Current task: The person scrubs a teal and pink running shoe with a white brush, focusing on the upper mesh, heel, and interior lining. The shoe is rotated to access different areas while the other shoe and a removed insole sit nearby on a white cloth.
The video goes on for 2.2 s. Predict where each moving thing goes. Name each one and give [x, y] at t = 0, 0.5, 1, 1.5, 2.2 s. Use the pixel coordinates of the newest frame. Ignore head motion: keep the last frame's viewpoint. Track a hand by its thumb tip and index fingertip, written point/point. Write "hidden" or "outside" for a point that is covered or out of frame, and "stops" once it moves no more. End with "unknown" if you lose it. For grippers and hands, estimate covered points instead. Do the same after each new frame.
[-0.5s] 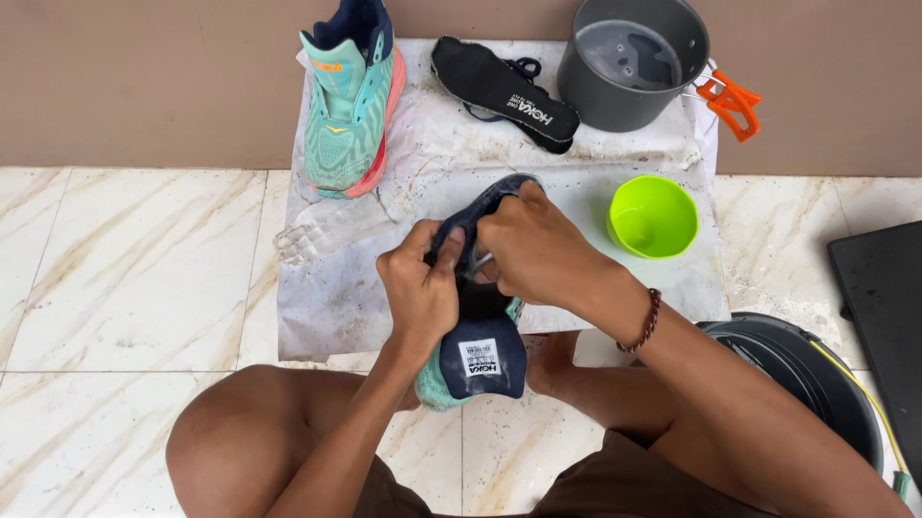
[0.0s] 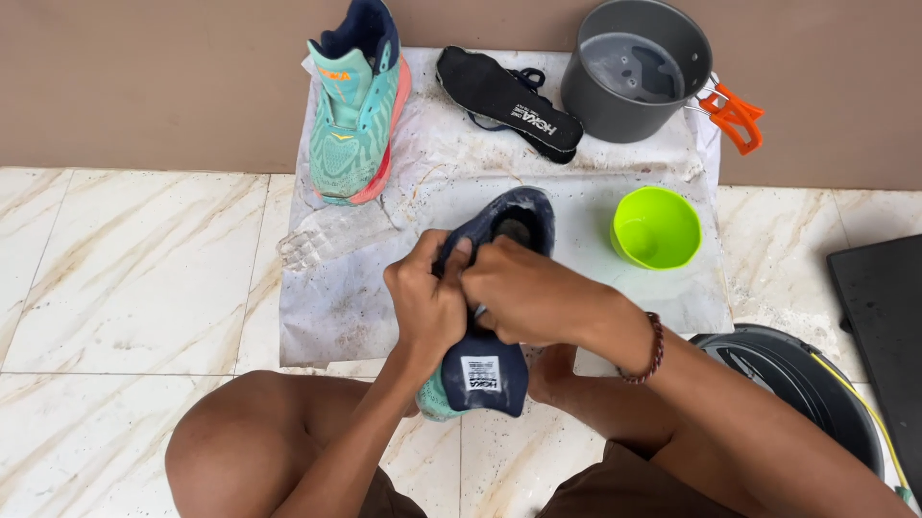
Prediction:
white scrub brush: [491, 270] [496, 268] [498, 271] [500, 274] [567, 195]
right hand: [484, 313]/[487, 315] [523, 261]/[505, 265] [484, 310]/[482, 328] [502, 276]/[511, 286] [611, 147]/[599, 160]

